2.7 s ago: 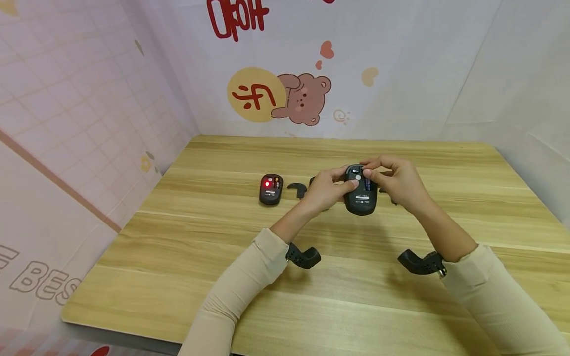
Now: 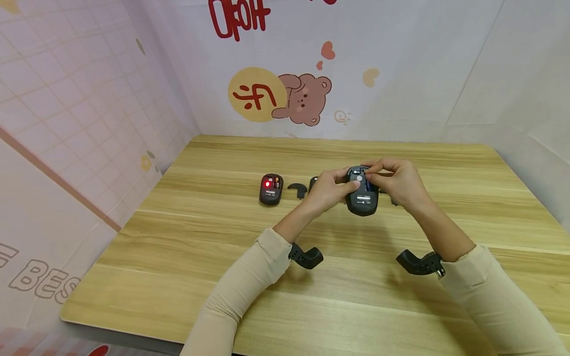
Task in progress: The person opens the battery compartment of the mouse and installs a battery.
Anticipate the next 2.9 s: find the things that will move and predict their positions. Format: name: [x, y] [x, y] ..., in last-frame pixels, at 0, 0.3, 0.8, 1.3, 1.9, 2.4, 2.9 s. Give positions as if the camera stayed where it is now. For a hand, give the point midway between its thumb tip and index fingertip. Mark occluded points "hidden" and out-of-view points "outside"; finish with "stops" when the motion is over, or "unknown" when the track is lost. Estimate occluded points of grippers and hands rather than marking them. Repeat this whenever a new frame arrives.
right hand: [366, 176] [367, 175] [373, 166] [383, 160] [382, 161] [382, 164] unknown

